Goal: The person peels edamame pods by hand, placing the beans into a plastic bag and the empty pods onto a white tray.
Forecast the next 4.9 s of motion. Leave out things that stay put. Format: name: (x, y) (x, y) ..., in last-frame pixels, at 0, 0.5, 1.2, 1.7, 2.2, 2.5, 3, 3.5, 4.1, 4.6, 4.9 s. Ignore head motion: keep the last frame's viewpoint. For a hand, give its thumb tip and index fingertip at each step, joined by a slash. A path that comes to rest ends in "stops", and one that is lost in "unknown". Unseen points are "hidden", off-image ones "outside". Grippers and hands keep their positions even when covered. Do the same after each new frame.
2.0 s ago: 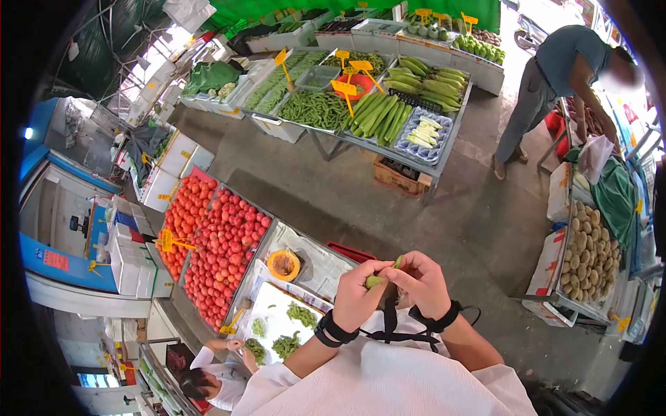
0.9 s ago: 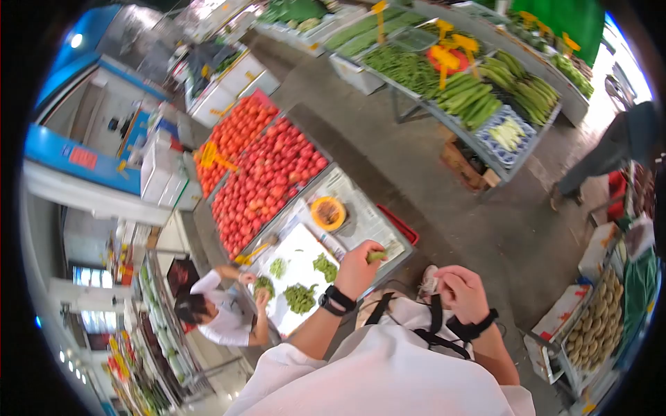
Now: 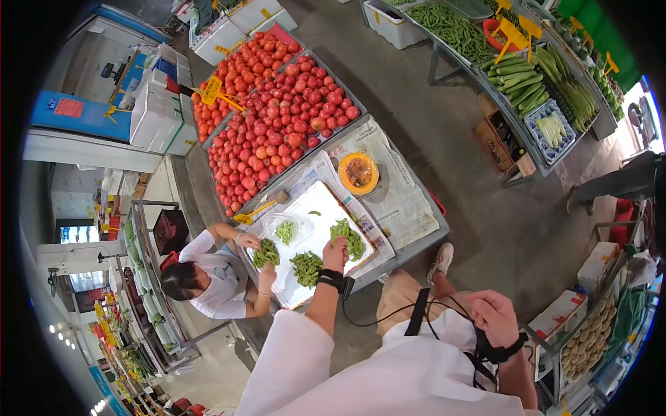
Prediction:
green edamame pod: hidden (497, 308) (556, 290) (561, 285) (561, 282) (557, 275) (537, 265) (486, 268) (408, 279) (477, 229) (525, 186)
left hand: (345, 241)/(345, 239) (507, 313)/(504, 300) (553, 309)/(550, 298) (558, 305)/(557, 292) (556, 303)/(555, 292) (556, 297)/(551, 287) (530, 281)/(526, 276) (475, 281)/(473, 274) (401, 287)/(401, 277) (470, 233)/(467, 231) (520, 197)/(514, 178)
right hand: (477, 302)/(471, 300) (509, 310)/(508, 301) (561, 300)/(557, 292) (564, 294)/(557, 293) (560, 292)/(560, 292) (551, 284)/(553, 285) (536, 276)/(536, 277) (478, 279)/(478, 272) (414, 279)/(412, 281) (489, 229)/(479, 232) (527, 212)/(512, 220)

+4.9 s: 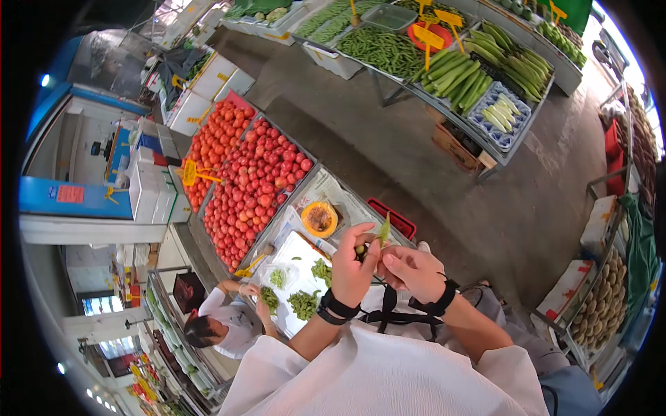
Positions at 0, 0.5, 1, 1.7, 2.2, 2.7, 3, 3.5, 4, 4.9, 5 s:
green edamame pod: (384, 231) (415, 223) (401, 241) hidden hidden hidden hidden hidden hidden hidden hidden
green edamame pod: hidden hidden hidden hidden hidden (314, 293) (327, 294) (357, 296) (358, 295) (364, 290) (363, 288)
handful of shelled edamame beans: hidden hidden hidden (392, 289) (389, 301) (335, 294) (357, 299) (387, 301) (379, 304) (382, 297) (379, 297)
left hand: (377, 243)/(371, 228) (409, 234)/(407, 223) (393, 250)/(393, 238) (316, 280)/(315, 280) (317, 273)/(317, 274) (305, 272)/(328, 278) (332, 285)/(350, 288) (346, 305)/(351, 298) (348, 307)/(349, 303) (353, 298)/(357, 294) (352, 297)/(355, 291)
right hand: (387, 254)/(379, 261) (415, 237)/(407, 240) (399, 250)/(391, 240) (390, 275)/(381, 283) (390, 287)/(382, 296) (322, 299)/(324, 291) (339, 302)/(345, 296) (369, 301)/(368, 299) (361, 303)/(362, 304) (366, 297)/(371, 300) (363, 297)/(368, 301)

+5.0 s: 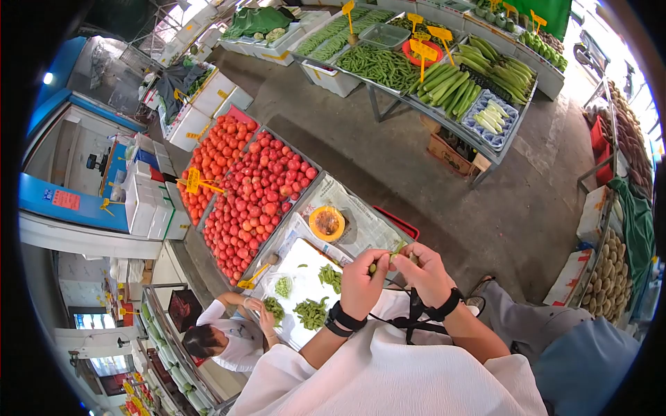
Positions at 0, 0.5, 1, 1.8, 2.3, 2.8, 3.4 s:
handful of shelled edamame beans: (413, 258) hidden hidden (373, 282) (390, 263) hidden hidden
left hand: (387, 259)/(389, 255) (379, 265)/(380, 257) (317, 286)/(318, 285) (334, 268)/(351, 261) (359, 273)/(368, 268) (370, 277)/(366, 270) (370, 276)/(367, 271)
right hand: (397, 260)/(402, 264) (388, 263)/(387, 265) (393, 273)/(390, 283) (360, 289)/(360, 285) (372, 269)/(376, 265) (381, 271)/(377, 272) (380, 267)/(378, 271)

